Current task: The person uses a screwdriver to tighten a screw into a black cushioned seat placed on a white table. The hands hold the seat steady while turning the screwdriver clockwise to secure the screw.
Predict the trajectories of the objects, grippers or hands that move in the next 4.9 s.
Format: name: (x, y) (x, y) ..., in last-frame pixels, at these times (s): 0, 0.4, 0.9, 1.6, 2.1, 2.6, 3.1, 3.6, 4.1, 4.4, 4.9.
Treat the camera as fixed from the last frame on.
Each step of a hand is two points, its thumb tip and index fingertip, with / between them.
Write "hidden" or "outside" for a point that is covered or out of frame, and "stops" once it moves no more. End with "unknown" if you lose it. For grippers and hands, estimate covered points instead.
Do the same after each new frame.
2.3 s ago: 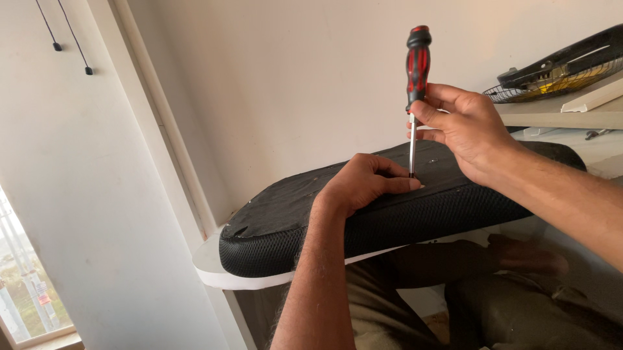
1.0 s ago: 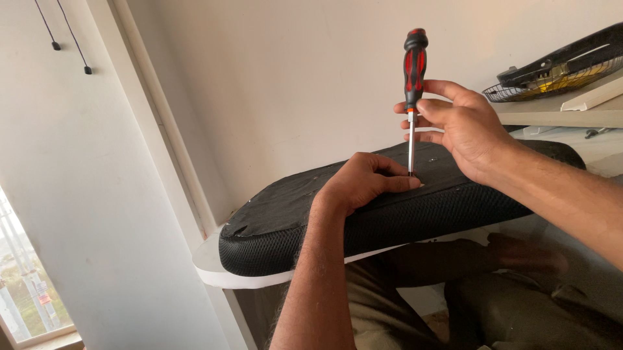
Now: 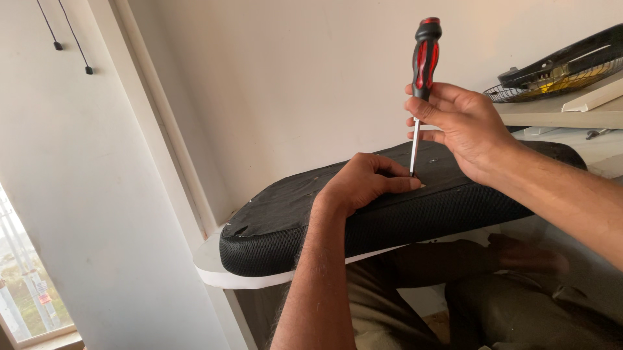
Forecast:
right hand: (414, 102)/(406, 98) (414, 106)/(406, 98) (415, 100)/(410, 94) (422, 102)/(418, 95) (414, 104)/(408, 96) (417, 102)/(407, 100) (426, 103)/(421, 88) (427, 104)/(417, 94) (419, 105)/(418, 92) (427, 105)/(418, 93) (425, 96)/(419, 95)

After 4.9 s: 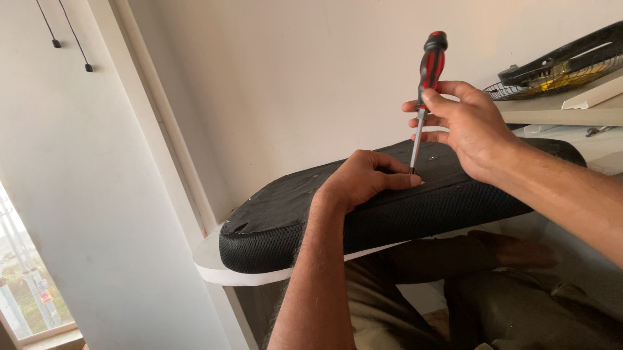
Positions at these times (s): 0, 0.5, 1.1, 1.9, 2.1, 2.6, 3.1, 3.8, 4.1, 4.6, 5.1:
red and black screwdriver: (424, 98) (427, 92) (424, 92) (383, 98) (391, 100) (395, 99) (389, 99) (395, 95) (397, 96) (395, 95) (388, 97)
left hand: (420, 186)/(408, 179) (418, 185)/(409, 180) (419, 185)/(408, 180) (386, 106)/(397, 118) (403, 112)/(401, 114) (410, 120)/(412, 138) (391, 107)/(408, 122) (399, 105)/(393, 109) (390, 105)/(395, 106) (396, 105)/(393, 109) (390, 105)/(391, 106)
right hand: (425, 94)/(418, 93) (421, 99)/(419, 97) (403, 120)/(405, 106) (392, 139)/(385, 147) (401, 140)/(388, 145) (404, 151)/(399, 148) (403, 150)/(391, 152) (400, 144)/(401, 148) (402, 145)/(392, 149) (400, 146)/(399, 149) (397, 146)/(391, 145)

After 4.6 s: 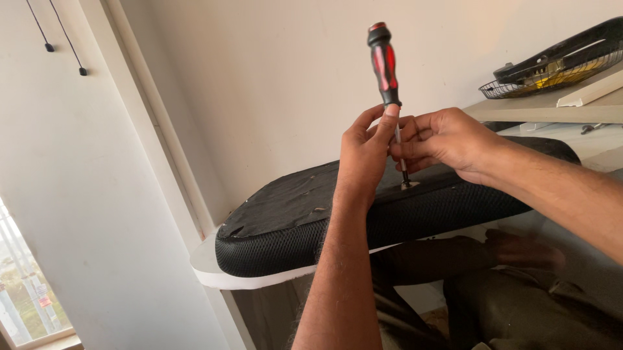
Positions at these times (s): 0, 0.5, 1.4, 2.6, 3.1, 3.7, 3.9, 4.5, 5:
left hand: (392, 107)/(388, 111) (385, 107)/(387, 108) (392, 118)/(390, 108) (395, 116)/(398, 124) (396, 115)/(399, 119) (399, 115)/(405, 116) (398, 116)/(405, 118) (400, 112)/(403, 124) (396, 118)/(398, 121)

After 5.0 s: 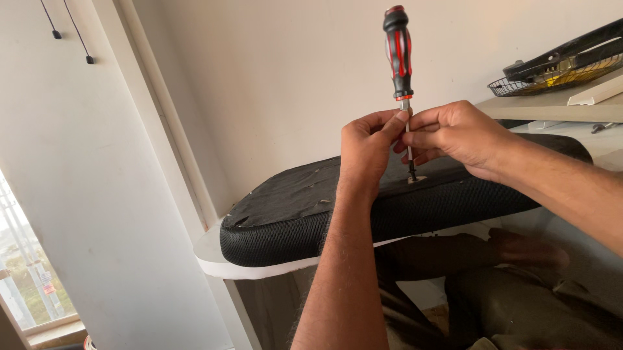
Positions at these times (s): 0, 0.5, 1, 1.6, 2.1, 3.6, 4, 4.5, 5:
left hand: (403, 114)/(405, 118) (407, 113)/(410, 117) (403, 109)/(409, 110) (401, 104)/(415, 113) (401, 106)/(410, 110) (401, 110)/(408, 110) (411, 112)/(410, 113) (407, 109)/(417, 118) (411, 108)/(419, 116)

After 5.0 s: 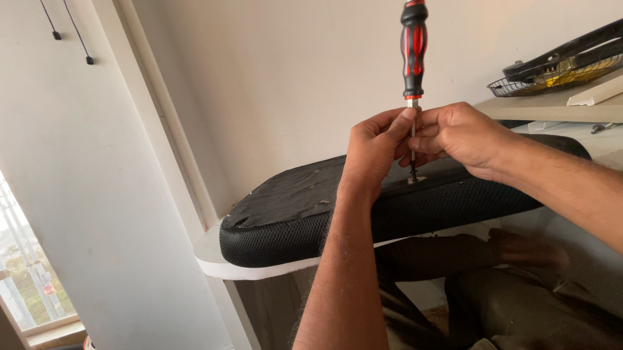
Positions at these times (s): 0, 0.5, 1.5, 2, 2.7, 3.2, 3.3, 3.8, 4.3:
red and black screwdriver: (413, 84) (401, 87) (397, 87) (401, 87) (397, 91) (395, 90) (399, 88) (411, 87) (402, 89)

